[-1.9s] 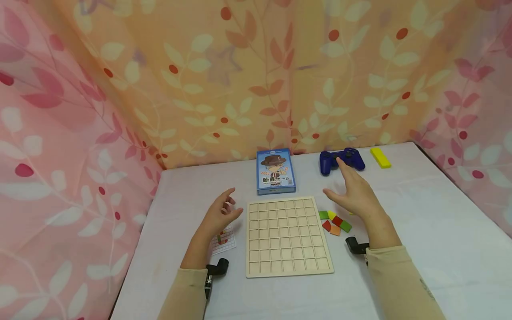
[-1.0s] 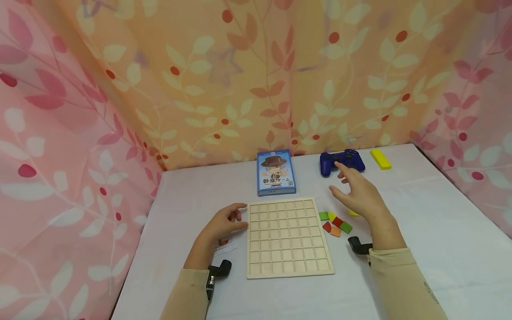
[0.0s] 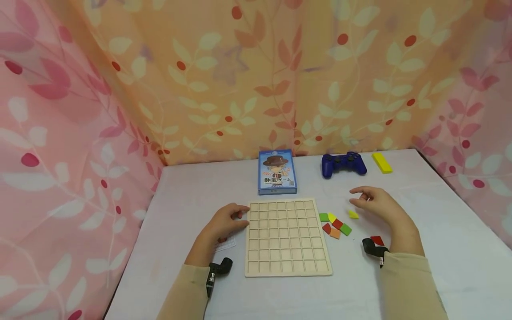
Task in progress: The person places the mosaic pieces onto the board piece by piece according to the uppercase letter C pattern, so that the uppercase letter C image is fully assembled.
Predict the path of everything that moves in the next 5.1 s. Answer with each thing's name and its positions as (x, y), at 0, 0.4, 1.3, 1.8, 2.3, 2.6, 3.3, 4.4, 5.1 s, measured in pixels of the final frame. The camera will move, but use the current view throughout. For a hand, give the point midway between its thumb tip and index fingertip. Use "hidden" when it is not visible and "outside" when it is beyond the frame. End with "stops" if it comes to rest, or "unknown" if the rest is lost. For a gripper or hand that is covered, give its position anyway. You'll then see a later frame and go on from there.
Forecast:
yellow quarter-circle mosaic piece: (353, 214) (353, 214) (343, 213) (342, 211) (349, 202) (349, 195) (346, 183) (307, 186) (292, 202)
right hand: (350, 197) (352, 216) (346, 214) (339, 214) (345, 204) (345, 197) (341, 185) (303, 188) (288, 204)

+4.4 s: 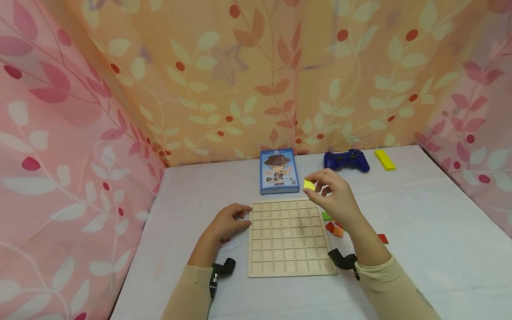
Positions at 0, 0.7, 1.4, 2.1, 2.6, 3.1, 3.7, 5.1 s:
yellow quarter-circle mosaic piece: (309, 185) (294, 202) (294, 212) stops
right hand: (304, 187) (290, 204) (291, 214) (291, 214) (293, 215) (294, 208) (302, 197) (361, 180)

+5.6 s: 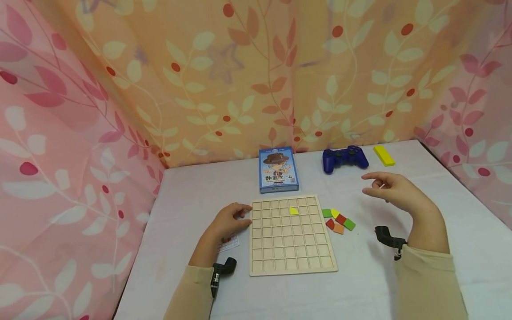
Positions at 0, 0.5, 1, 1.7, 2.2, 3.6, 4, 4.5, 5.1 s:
red square mosaic piece: (341, 219) (341, 219) (339, 218) (343, 205) (345, 199) (337, 182) (323, 178) (303, 182) (283, 198)
right hand: (363, 185) (343, 203) (338, 214) (345, 207) (349, 203) (340, 183) (326, 180) (306, 185) (286, 200)

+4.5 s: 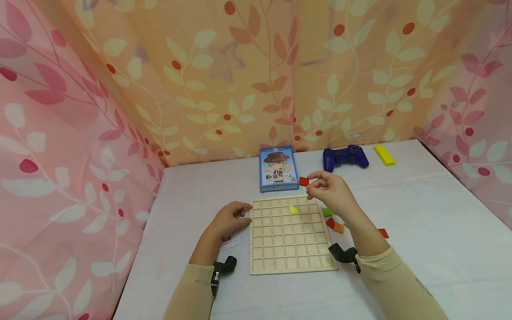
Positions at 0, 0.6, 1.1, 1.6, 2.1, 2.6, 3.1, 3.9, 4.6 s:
red square mosaic piece: (304, 181) (284, 197) (282, 206) (284, 211) stops
right hand: (306, 184) (286, 199) (284, 207) (287, 212) (287, 212) (286, 208) (291, 198) (327, 178) (338, 188)

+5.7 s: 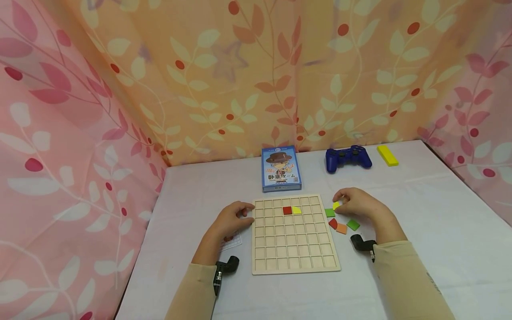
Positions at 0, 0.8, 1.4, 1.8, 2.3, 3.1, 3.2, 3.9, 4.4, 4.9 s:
yellow quarter-circle mosaic piece: (336, 205) (337, 206) (335, 202) (332, 194) (318, 188) (280, 200) (279, 202) (277, 208) stops
right hand: (335, 208) (339, 208) (338, 204) (334, 198) (320, 192) (281, 203) (279, 204) (278, 211) stops

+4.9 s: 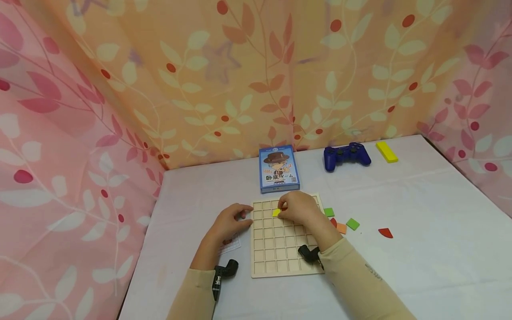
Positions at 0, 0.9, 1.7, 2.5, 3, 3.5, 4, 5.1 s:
green square mosaic piece: (329, 212) (329, 212) (329, 212) (329, 212) (329, 212) (328, 209) (327, 198) (322, 181)
right hand: (277, 214) (274, 207) (303, 182) (328, 194) (329, 210) (330, 210) (330, 200) (328, 183)

